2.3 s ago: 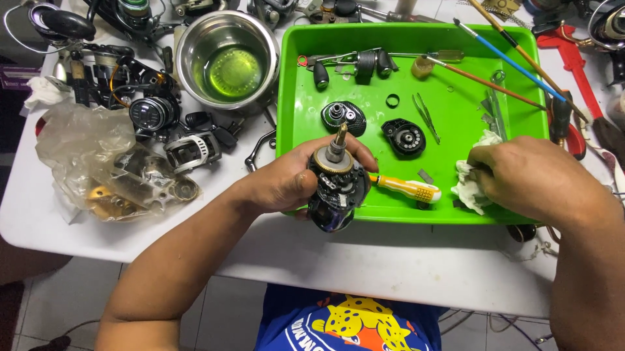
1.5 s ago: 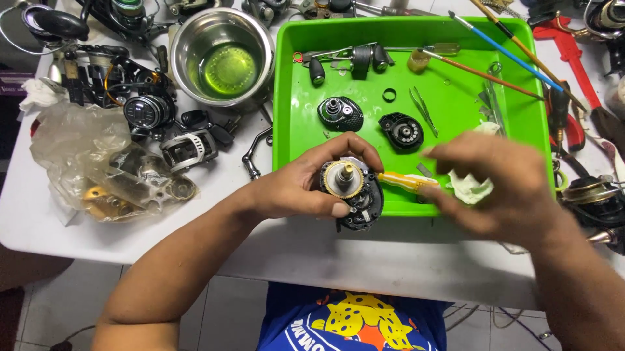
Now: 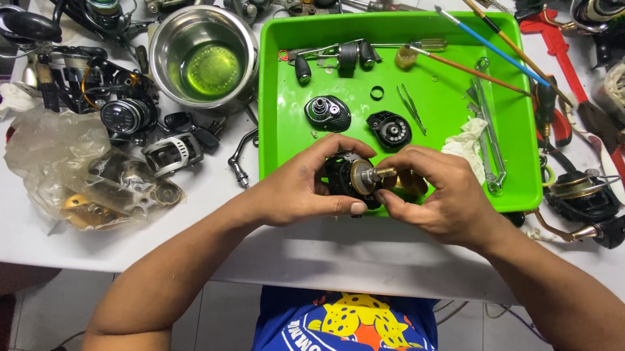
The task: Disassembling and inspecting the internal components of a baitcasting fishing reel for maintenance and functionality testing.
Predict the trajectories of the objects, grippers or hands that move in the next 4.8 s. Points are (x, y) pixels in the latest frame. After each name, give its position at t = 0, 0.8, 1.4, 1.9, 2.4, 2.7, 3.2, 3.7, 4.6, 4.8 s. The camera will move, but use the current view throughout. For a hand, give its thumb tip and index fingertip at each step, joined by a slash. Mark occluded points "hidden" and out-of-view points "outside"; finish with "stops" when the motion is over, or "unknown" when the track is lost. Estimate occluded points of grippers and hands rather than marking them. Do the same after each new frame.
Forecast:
black baitcasting reel body with brass gear: (353, 179) (354, 180) (358, 189) (357, 192) (357, 194) (358, 191) (357, 190) (357, 182) (343, 167) (330, 162)
left hand: (362, 207)/(370, 156) (357, 202)/(371, 156) (346, 196)/(369, 160) (345, 199)/(370, 166) (350, 200)/(371, 168) (352, 196)/(370, 165) (352, 207)/(369, 163) (357, 203)/(365, 156) (323, 171)/(347, 131) (337, 182)/(348, 125)
right hand: (380, 194)/(380, 172) (383, 195)/(383, 172) (378, 198)/(382, 181) (377, 199)/(380, 183) (378, 197)/(383, 184) (380, 198)/(387, 182) (382, 194)/(388, 181) (382, 197)/(390, 172) (435, 134)/(436, 148) (430, 123)/(430, 100)

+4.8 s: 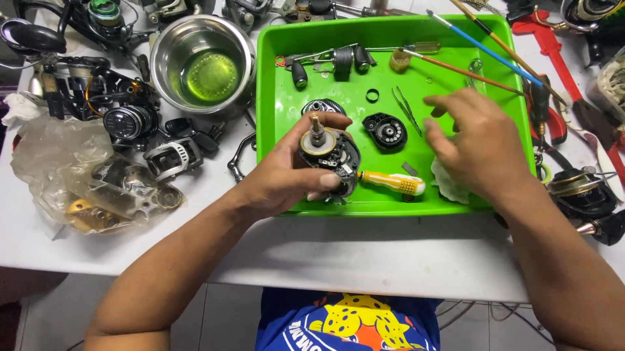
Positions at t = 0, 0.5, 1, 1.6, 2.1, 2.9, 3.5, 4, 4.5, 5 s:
black baitcasting reel body with brass gear: (328, 162) (331, 169) (331, 165) (326, 148) (337, 174) (343, 182) (344, 183) (341, 180) (334, 174) (330, 177)
metal tweezers: (406, 110) (401, 104) (391, 133) (361, 155) (394, 162) (399, 181) (395, 178) (392, 181) (384, 176) (381, 182)
left hand: (335, 181)/(345, 126) (332, 192)/(347, 133) (330, 178)/(336, 136) (345, 178)/(307, 82) (358, 217)/(349, 108) (362, 224)/(355, 111) (361, 225)/(355, 113) (360, 223)/(350, 105) (355, 218)/(338, 95) (358, 220)/(326, 93)
right hand: (427, 123)/(426, 100) (409, 116)/(422, 113) (403, 148)/(390, 132) (379, 168)/(367, 153) (414, 172)/(402, 154) (399, 197)/(393, 174) (397, 192)/(392, 172) (392, 197)/(386, 177) (383, 186)/(381, 168) (383, 197)/(382, 176)

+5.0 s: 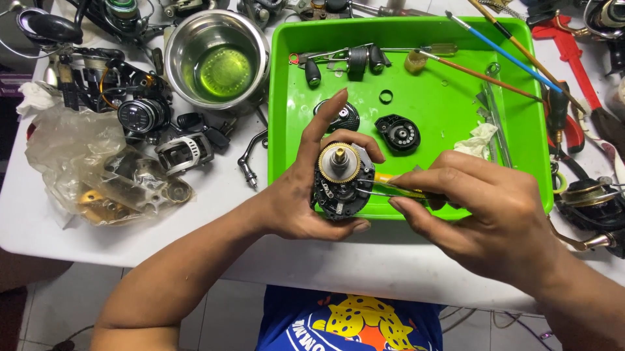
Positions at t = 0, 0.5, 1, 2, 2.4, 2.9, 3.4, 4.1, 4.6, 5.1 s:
black baitcasting reel body with brass gear: (342, 180) (346, 180) (355, 187) (351, 178) (333, 156) (332, 155) (335, 158) (357, 192) stops
metal tweezers: (398, 190) (398, 197) (393, 201) (419, 190) (420, 152) (415, 162) (441, 162) hidden hidden hidden
small black pinion yoke: hidden hidden hidden (386, 182) (390, 151) (388, 163) (388, 163) (388, 163) hidden hidden
left hand: (368, 224)/(341, 96) (368, 219)/(344, 97) (371, 222)/(359, 113) (369, 215)/(353, 99) (354, 192)/(340, 106) (351, 189)/(339, 102) (353, 194)/(343, 104) (358, 233)/(372, 147) (360, 238)/(379, 134) (361, 238)/(380, 135)
right hand: (394, 203)/(395, 181) (402, 204)/(399, 180) (405, 210)/(398, 186) (424, 196)/(422, 175) (417, 161)/(424, 152) (414, 174)/(418, 160) (446, 167)/(465, 170) (392, 190)/(391, 150) (375, 198)/(373, 159) (380, 190)/(381, 169)

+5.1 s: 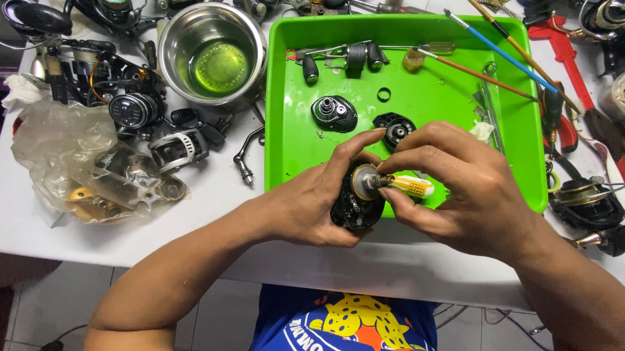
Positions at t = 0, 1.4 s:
left hand: (361, 236)/(382, 133) (368, 224)/(370, 113)
right hand: (382, 188)/(384, 167) (374, 198)/(372, 155)

